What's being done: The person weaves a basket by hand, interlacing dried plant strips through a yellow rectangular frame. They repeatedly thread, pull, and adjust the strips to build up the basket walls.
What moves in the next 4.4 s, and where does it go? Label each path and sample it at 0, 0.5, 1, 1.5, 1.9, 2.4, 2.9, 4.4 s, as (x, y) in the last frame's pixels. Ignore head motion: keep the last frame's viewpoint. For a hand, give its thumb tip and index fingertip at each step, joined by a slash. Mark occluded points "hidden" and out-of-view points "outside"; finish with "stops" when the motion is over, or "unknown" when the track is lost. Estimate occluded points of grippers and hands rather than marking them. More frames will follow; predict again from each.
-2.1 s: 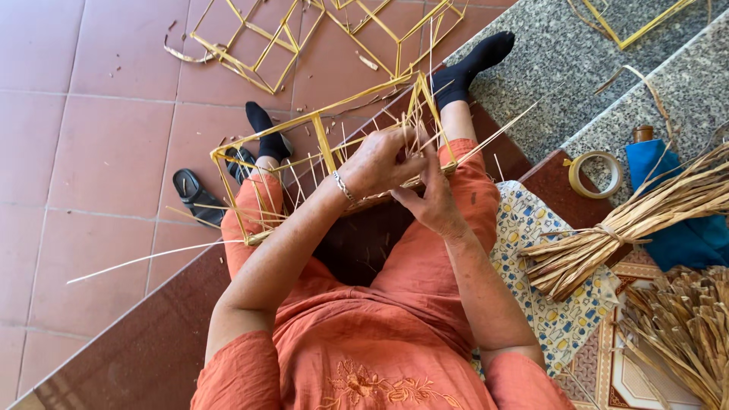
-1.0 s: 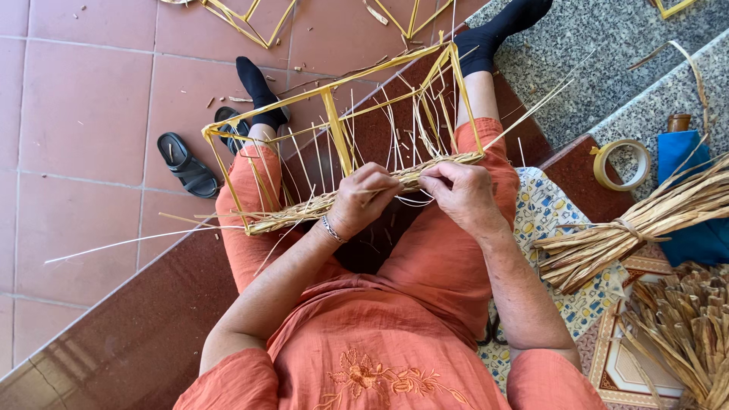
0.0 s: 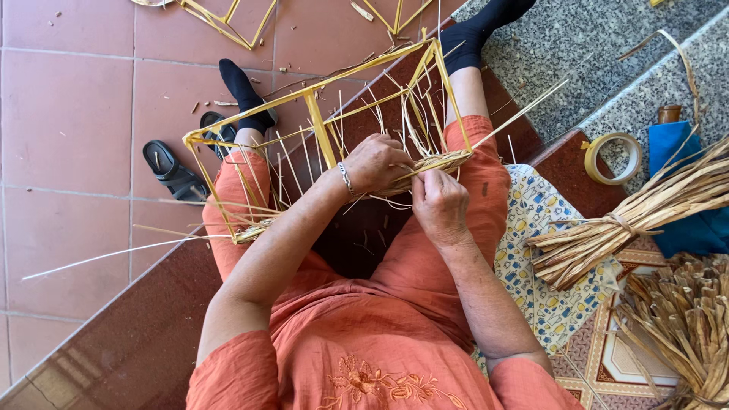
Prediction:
yellow-framed partly woven basket: (328, 141) (328, 138) (330, 138) (335, 134) (335, 135) (331, 118) (329, 92) (331, 92)
left hand: (413, 170)/(415, 164) (399, 150)/(389, 149) (393, 115)/(385, 110) (383, 82)/(387, 73) (367, 178)/(366, 153) (373, 159)/(367, 135) (397, 124)/(398, 97) (328, 193)/(327, 192)
right hand: (414, 172)/(422, 178) (459, 167)/(475, 128) (433, 165)/(453, 139) (426, 145)/(457, 133) (453, 160)/(475, 137) (428, 126)/(439, 97) (419, 107)/(417, 84) (407, 162)/(405, 152)

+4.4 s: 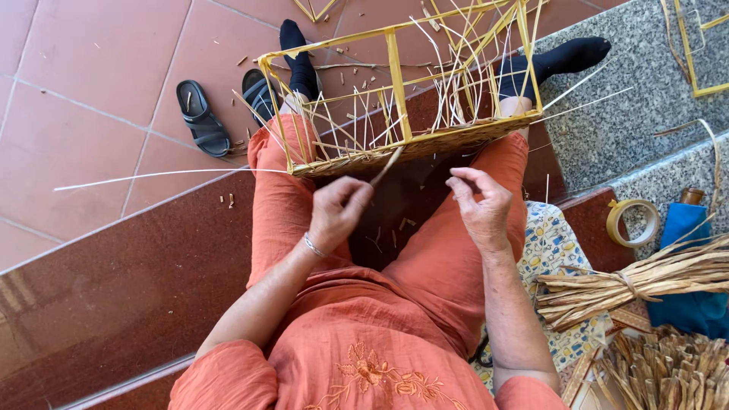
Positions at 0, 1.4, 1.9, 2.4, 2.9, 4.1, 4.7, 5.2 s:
yellow-framed partly woven basket: (401, 91) (402, 85) (405, 78) (415, 101) (417, 106) (427, 119) stops
left hand: (368, 189)/(366, 187) (375, 109)/(375, 103) (374, 137)/(367, 127) (382, 183)/(385, 167) (383, 177)/(378, 170) (386, 197)/(392, 182) (388, 197)/(390, 184) (395, 203)/(396, 187)
right hand: (453, 179)/(454, 169) (371, 103)/(365, 91) (405, 107)/(401, 100) (407, 170)/(406, 168) (447, 161)/(438, 166) (407, 187)/(411, 190) (398, 197)/(401, 194) (425, 188)/(425, 180)

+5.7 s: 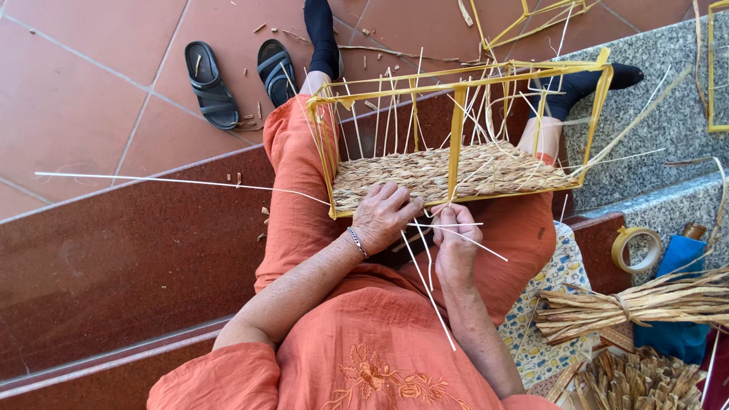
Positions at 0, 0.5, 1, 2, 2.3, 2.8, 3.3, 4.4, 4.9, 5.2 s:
yellow-framed partly woven basket: (456, 141) (458, 142) (457, 142) (453, 118) (451, 100) (457, 120) (457, 108) (458, 110) (455, 107) (457, 113)
left hand: (413, 216)/(420, 201) (413, 215)/(421, 204) (411, 215)/(421, 204) (427, 179)/(425, 169) (427, 159)/(421, 155) (415, 194)/(407, 186) (415, 169)/(415, 149) (378, 186)/(364, 181) (320, 136)/(323, 141) (377, 223)/(387, 205)
right hand: (445, 209)/(436, 213) (442, 221)/(434, 223) (445, 234)/(436, 234) (449, 137)/(449, 115) (424, 158)/(427, 139) (437, 180)/(434, 176) (428, 177)/(428, 156) (409, 151)/(403, 139) (421, 128)/(413, 112) (408, 159)/(395, 150)

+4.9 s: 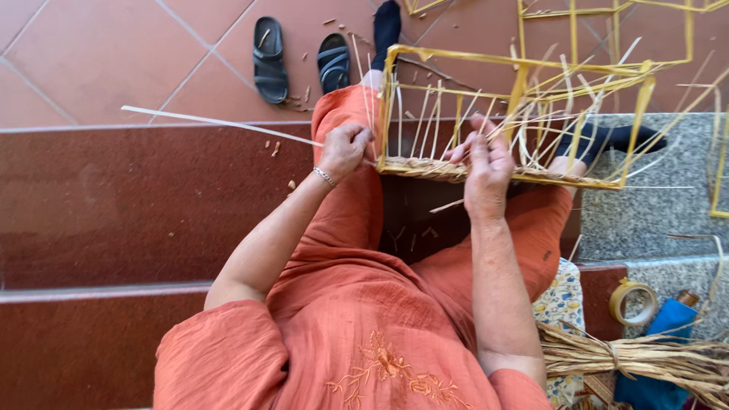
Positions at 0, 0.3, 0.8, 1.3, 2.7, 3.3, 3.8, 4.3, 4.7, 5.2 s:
yellow-framed partly woven basket: (513, 120) (513, 125) (517, 128) (515, 129) (513, 131) (518, 127) (514, 135) (515, 128) (512, 127) (512, 121)
left hand: (380, 119)/(379, 126) (425, 202)/(440, 186) (427, 187)/(439, 171) (417, 182)/(408, 176) (408, 198)/(419, 185) (446, 182)/(453, 179) (440, 179)/(437, 181) (454, 179)/(459, 176) (445, 175)/(450, 168) (447, 146)/(448, 135)
right hand: (478, 131)/(472, 116) (458, 157)/(446, 148) (441, 187)/(454, 172) (437, 187)/(443, 183) (444, 187)/(450, 192) (457, 174)/(459, 183) (448, 182)/(454, 189) (454, 170)/(455, 168) (454, 177)/(458, 165) (491, 179)/(515, 153)

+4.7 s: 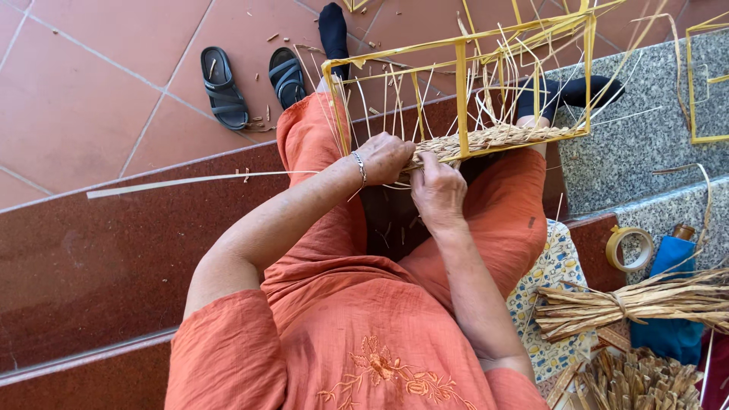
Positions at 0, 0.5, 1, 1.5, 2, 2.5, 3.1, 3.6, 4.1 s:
left hand: (408, 162)/(412, 154) (403, 133)/(402, 122) (409, 80)/(410, 71) (379, 156)/(384, 144) (365, 129)/(358, 127) (362, 125)/(359, 106) (454, 148)/(465, 130) (468, 107)/(482, 42) (453, 112)/(466, 96)
right hand: (416, 162)/(417, 149) (453, 156)/(469, 125) (434, 163)/(459, 122) (436, 135)/(446, 130) (441, 117)/(441, 114) (459, 115)/(466, 115) (485, 137)/(486, 131) (460, 145)/(454, 146) (445, 158)/(440, 161)

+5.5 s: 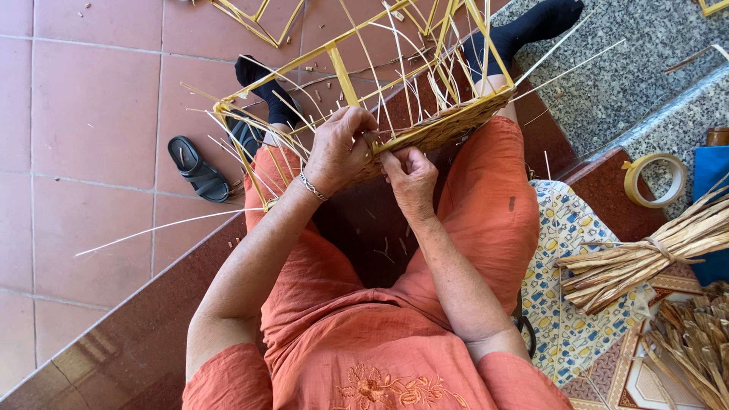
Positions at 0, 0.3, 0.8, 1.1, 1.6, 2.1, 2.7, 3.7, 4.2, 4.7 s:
yellow-framed partly woven basket: (364, 105) (365, 103) (365, 97) (364, 100) (362, 103) (361, 101) (363, 102) (373, 131) (389, 145) (389, 145)
tied bundle of long dried strips: (663, 248) (663, 248) (663, 248) (663, 248) (663, 248) (663, 248) (663, 248) (702, 257) (672, 241) (673, 232)
left hand: (371, 134)/(369, 125) (376, 137)/(375, 125) (387, 132)/(389, 126) (386, 140)/(396, 136) (372, 147)/(397, 121) (375, 160)/(377, 146) (373, 159)/(385, 140) (365, 186)/(369, 158) (495, 268)/(504, 266) (541, 287)/(537, 283)
right hand: (381, 147)/(384, 156) (389, 146)/(389, 152) (384, 139)/(396, 147) (385, 147)/(396, 147) (384, 154)/(390, 158) (389, 178)/(404, 161) (384, 172)/(392, 182) (656, 263)/(691, 281) (635, 258)/(635, 262) (641, 241)/(638, 248)

